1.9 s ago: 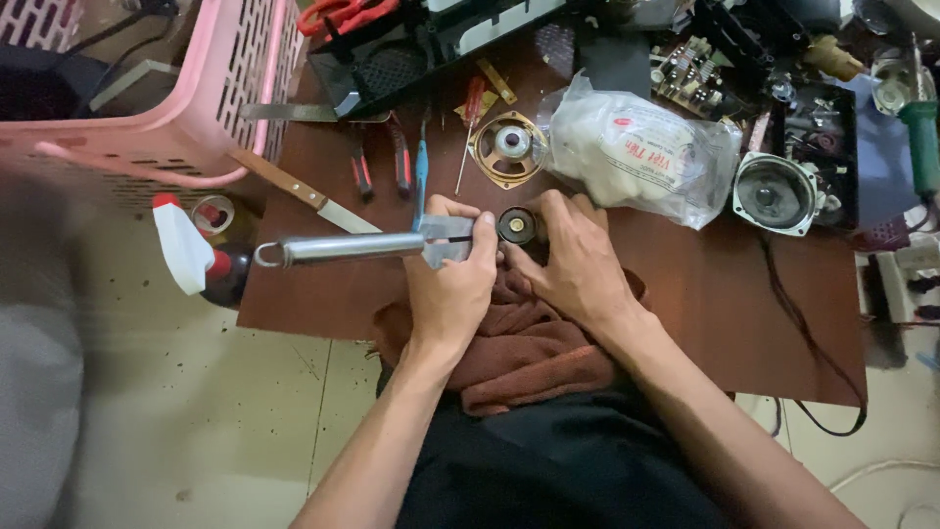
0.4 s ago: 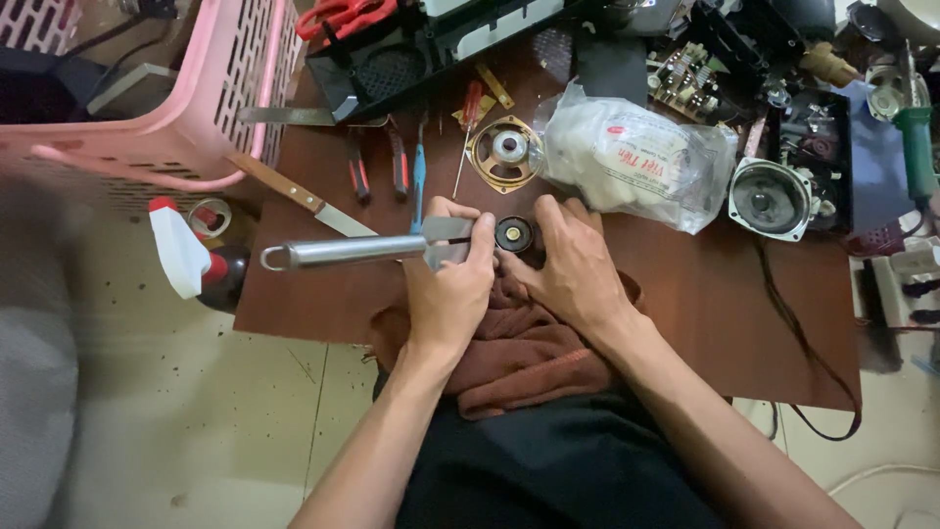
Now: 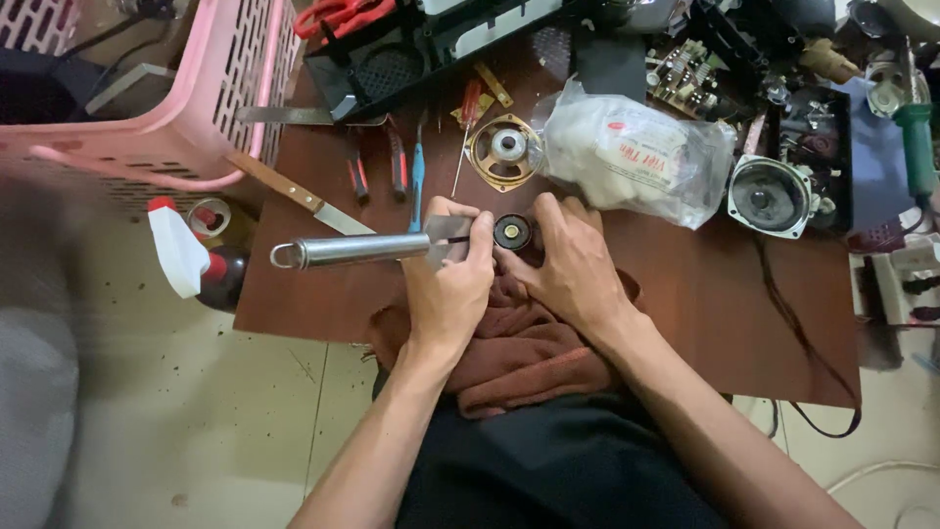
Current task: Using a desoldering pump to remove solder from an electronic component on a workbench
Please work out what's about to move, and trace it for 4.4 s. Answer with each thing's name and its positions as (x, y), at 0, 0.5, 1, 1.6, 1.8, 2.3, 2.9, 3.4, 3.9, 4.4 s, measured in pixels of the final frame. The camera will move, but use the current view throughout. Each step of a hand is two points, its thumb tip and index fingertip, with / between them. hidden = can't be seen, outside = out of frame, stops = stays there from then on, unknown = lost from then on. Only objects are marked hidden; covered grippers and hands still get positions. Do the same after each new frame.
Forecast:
metal tool with tubular steel handle: (376, 247) (373, 256) (375, 257) (365, 257) (364, 244) (360, 225) (358, 229) (361, 234) (363, 242) (363, 233)
right hand: (502, 257)/(535, 223) (502, 254)/(534, 219) (503, 255)/(535, 222) (501, 252)/(535, 219) (503, 253)/(533, 217) (509, 253)/(511, 209) (508, 252)/(515, 212) stops

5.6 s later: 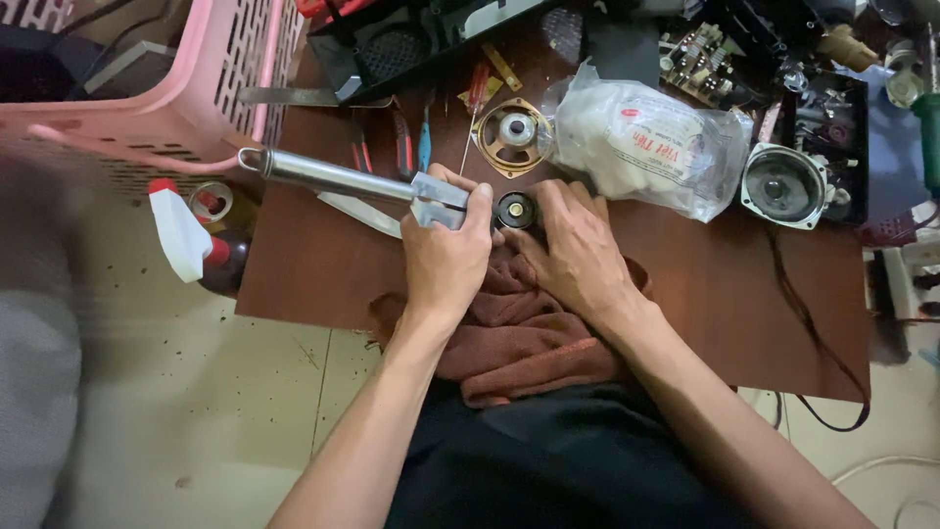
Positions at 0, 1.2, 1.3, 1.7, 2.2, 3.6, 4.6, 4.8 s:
metal tool with tubular steel handle: (361, 182) (368, 198) (370, 189) (360, 195) (360, 214) (377, 201) (366, 213) (376, 204)
right hand: (513, 237)/(527, 200) (515, 239)/(528, 202) (515, 239)/(525, 199) (513, 239)/(529, 203) (503, 234)/(522, 177) (511, 238)/(526, 200) stops

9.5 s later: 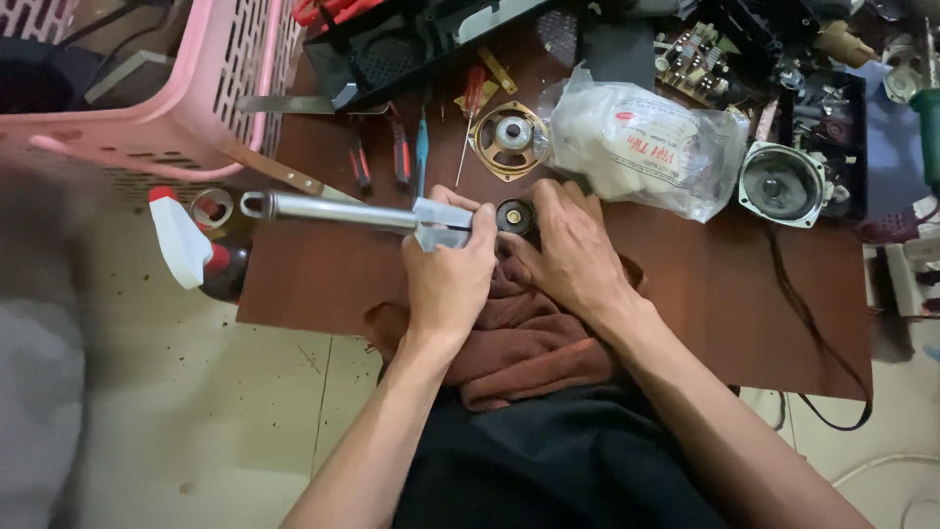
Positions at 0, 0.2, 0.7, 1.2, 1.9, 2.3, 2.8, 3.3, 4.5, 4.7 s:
metal tool with tubular steel handle: (364, 215) (364, 212) (360, 197) (362, 204) (361, 205) (359, 202) (365, 196) (366, 201) (382, 226) (376, 223)
left hand: (480, 209)/(476, 216) (482, 207)/(477, 211) (486, 200)/(482, 205) (480, 198)/(473, 203) (486, 198)/(481, 202) (489, 195)/(484, 200) (491, 195)/(486, 199) (490, 202)/(483, 206) (497, 204)/(491, 214) (490, 201)/(485, 207)

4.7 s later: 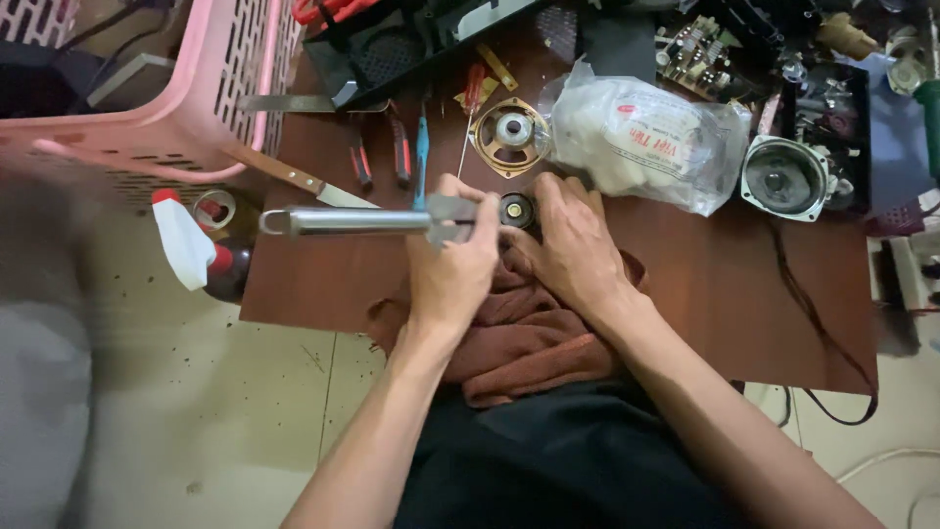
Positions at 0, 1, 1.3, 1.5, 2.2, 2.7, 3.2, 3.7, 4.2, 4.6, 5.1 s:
metal tool with tubular steel handle: (378, 222) (367, 218) (371, 215) (366, 203) (360, 193) (361, 193) (360, 196) (362, 191) (357, 198) (363, 202) (364, 202)

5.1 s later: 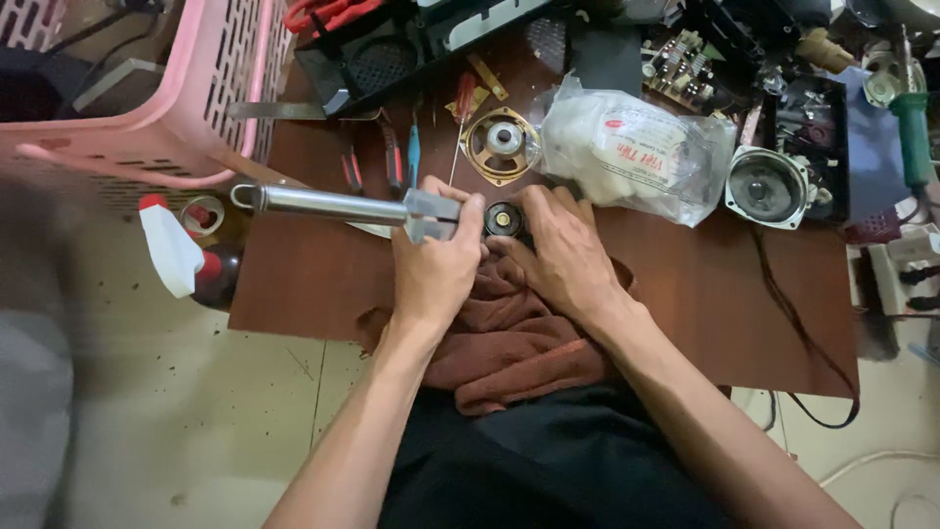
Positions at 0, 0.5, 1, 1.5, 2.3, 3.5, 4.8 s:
metal tool with tubular steel handle: (355, 209) (355, 202) (349, 192) (353, 182) (354, 183) (344, 185) (347, 188)

